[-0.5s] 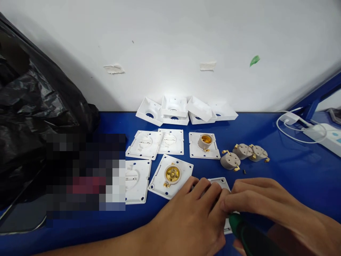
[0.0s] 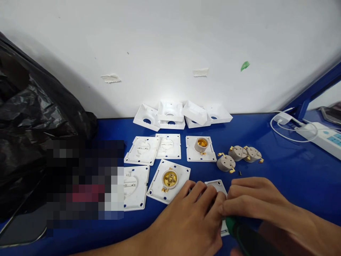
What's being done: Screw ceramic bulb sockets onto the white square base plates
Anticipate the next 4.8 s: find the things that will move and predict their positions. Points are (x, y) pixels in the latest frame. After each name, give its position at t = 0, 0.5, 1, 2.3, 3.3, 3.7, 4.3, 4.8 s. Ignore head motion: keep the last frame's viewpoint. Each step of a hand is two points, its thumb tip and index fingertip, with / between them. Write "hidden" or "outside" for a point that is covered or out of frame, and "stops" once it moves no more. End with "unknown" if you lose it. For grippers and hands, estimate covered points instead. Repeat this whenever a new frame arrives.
green and black screwdriver: (241, 235) (290, 204) (285, 204) (266, 204) (251, 165) (250, 168) (253, 173) (251, 170)
ceramic bulb socket with brass insert: hidden (219, 207) (218, 206) (219, 206) (213, 195) stops
left hand: (223, 223)/(225, 206) (217, 214)/(226, 199) (215, 214)/(226, 204) (216, 216)/(226, 206) (211, 202)/(220, 189) (211, 203)/(222, 188) (211, 205)/(223, 191) (212, 206)/(219, 190)
right hand: (232, 238)/(223, 217) (241, 200)/(231, 183) (242, 203)/(301, 200) (235, 223)/(238, 182) (247, 170)/(279, 146) (247, 176)/(280, 150) (238, 184)/(299, 163) (239, 182)/(294, 159)

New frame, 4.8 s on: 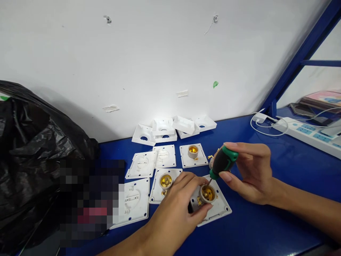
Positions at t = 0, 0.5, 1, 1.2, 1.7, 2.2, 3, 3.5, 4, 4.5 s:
right hand: (219, 175)/(232, 147) (219, 173)/(229, 145) (217, 174)/(230, 145) (216, 174)/(226, 146) (218, 176)/(234, 149) (220, 174)/(235, 150) (221, 174)/(230, 147) (223, 177)/(230, 149) (221, 180)/(230, 150) (223, 182)/(234, 155)

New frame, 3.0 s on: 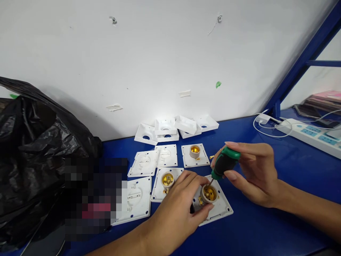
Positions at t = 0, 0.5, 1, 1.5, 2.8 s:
green and black screwdriver: (223, 164) (223, 164) (223, 165) (223, 168) (221, 192)
left hand: (209, 205)/(212, 189) (209, 205)/(212, 191) (209, 205)/(212, 191) (210, 205)/(213, 190) (208, 205)/(217, 195)
right hand: (223, 174)/(232, 146) (225, 177)/(233, 149) (223, 179)/(233, 150) (225, 182)/(236, 155) (217, 202)/(197, 192)

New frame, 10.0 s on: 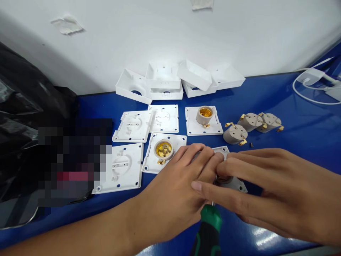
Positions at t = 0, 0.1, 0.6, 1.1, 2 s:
green and black screwdriver: (208, 231) (208, 231) (208, 231) (208, 231) (271, 171)
left hand: (210, 187)/(231, 166) (208, 187)/(230, 165) (209, 183)/(223, 176) (207, 189)/(225, 178) (220, 186)/(228, 176)
right hand: (234, 186)/(194, 190) (235, 187)/(196, 191) (241, 188)/(221, 185) (230, 206)/(215, 201) (237, 175)/(248, 183)

